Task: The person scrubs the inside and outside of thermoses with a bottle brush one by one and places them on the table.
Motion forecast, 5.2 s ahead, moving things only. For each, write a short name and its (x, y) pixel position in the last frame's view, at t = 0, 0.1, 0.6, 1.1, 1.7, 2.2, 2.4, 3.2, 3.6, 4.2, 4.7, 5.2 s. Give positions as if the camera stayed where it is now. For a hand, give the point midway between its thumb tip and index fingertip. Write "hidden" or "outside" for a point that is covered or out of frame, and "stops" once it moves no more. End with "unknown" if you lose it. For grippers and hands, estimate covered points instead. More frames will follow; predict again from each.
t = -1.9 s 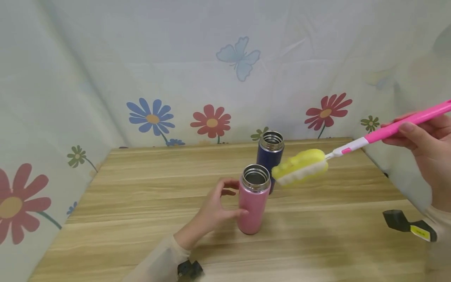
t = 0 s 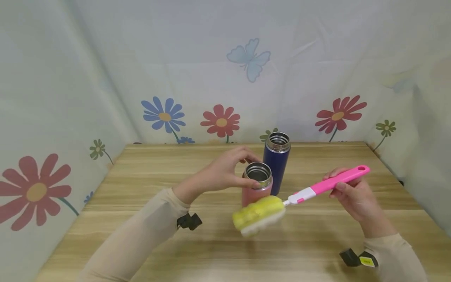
bottle brush with pink handle and yellow sponge: (312, 190) (311, 192) (301, 200) (305, 199) (307, 200) (309, 196) (308, 193) (314, 189) (310, 190) (299, 197) stops
left hand: (254, 174) (254, 174) (251, 173) (250, 173) (252, 170) (250, 170) (250, 170) (250, 173) (251, 172) (250, 171) (252, 170) (254, 165)
right hand: (326, 178) (323, 179) (312, 186) (314, 186) (316, 188) (321, 183) (322, 181) (332, 178) (327, 179) (311, 185) stops

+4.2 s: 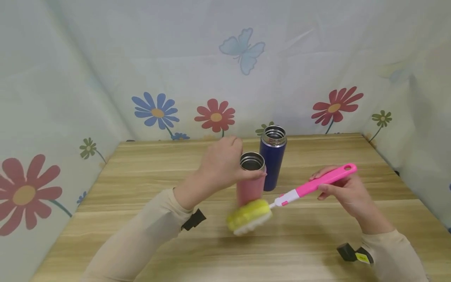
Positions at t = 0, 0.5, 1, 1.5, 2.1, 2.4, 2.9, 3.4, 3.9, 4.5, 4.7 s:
pink thermos: (250, 188) (251, 186) (251, 184) (251, 184) (250, 184) (250, 186) (252, 182) (253, 176) (252, 176) (252, 179) (252, 180)
bottle brush with pink handle and yellow sponge: (297, 193) (297, 194) (297, 195) (301, 194) (303, 192) (303, 192) (306, 185) (310, 179) (310, 179) (307, 181) (304, 185)
right hand: (309, 180) (307, 182) (307, 182) (310, 182) (312, 179) (313, 180) (319, 173) (328, 170) (329, 170) (322, 170) (317, 172)

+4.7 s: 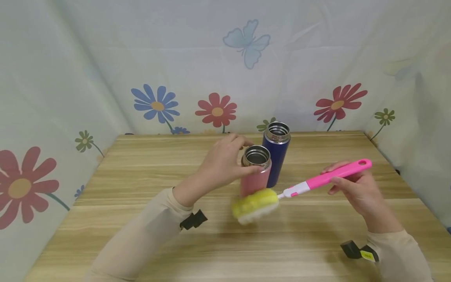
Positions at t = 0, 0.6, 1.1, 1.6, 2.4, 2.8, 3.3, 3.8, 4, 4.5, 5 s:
pink thermos: (254, 179) (254, 180) (254, 179) (254, 180) (254, 180) (254, 180) (252, 179) (246, 172) (246, 169) (245, 167) (245, 163)
bottle brush with pink handle and yellow sponge: (307, 185) (304, 189) (307, 188) (319, 186) (329, 184) (328, 184) (327, 184) (330, 185) (334, 185) (334, 187) (330, 189)
left hand: (251, 158) (249, 160) (246, 167) (245, 174) (247, 178) (247, 178) (246, 175) (240, 166) (239, 163) (237, 161) (236, 155)
right hand: (321, 172) (315, 176) (318, 175) (329, 171) (341, 167) (340, 168) (339, 167) (343, 167) (346, 166) stops

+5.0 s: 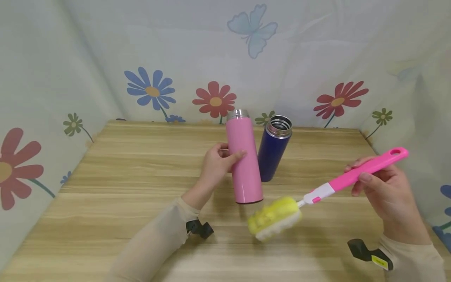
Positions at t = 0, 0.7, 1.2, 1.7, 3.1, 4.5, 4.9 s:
pink thermos: (244, 157) (243, 152) (242, 152) (240, 151) (238, 151) (234, 151) (233, 149)
bottle brush with pink handle and yellow sponge: (331, 187) (324, 186) (311, 190) (305, 194) (316, 187) (305, 191) (311, 188)
left hand: (235, 149) (232, 139) (232, 138) (230, 138) (227, 138) (222, 137) (222, 136)
right hand: (350, 167) (349, 174) (333, 180) (325, 183) (341, 175) (324, 180) (329, 179)

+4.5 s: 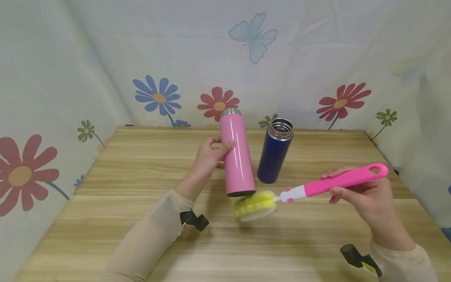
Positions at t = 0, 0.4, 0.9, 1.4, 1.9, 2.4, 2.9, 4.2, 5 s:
bottle brush with pink handle and yellow sponge: (305, 190) (311, 188) (326, 188) (348, 180) (336, 172) (330, 175) (321, 182) (304, 207) (302, 210)
left hand: (226, 140) (225, 139) (228, 140) (230, 143) (233, 145) (236, 145) stops
right hand: (322, 180) (328, 179) (342, 182) (364, 181) (348, 176) (338, 178) (329, 191) (307, 222) (305, 225)

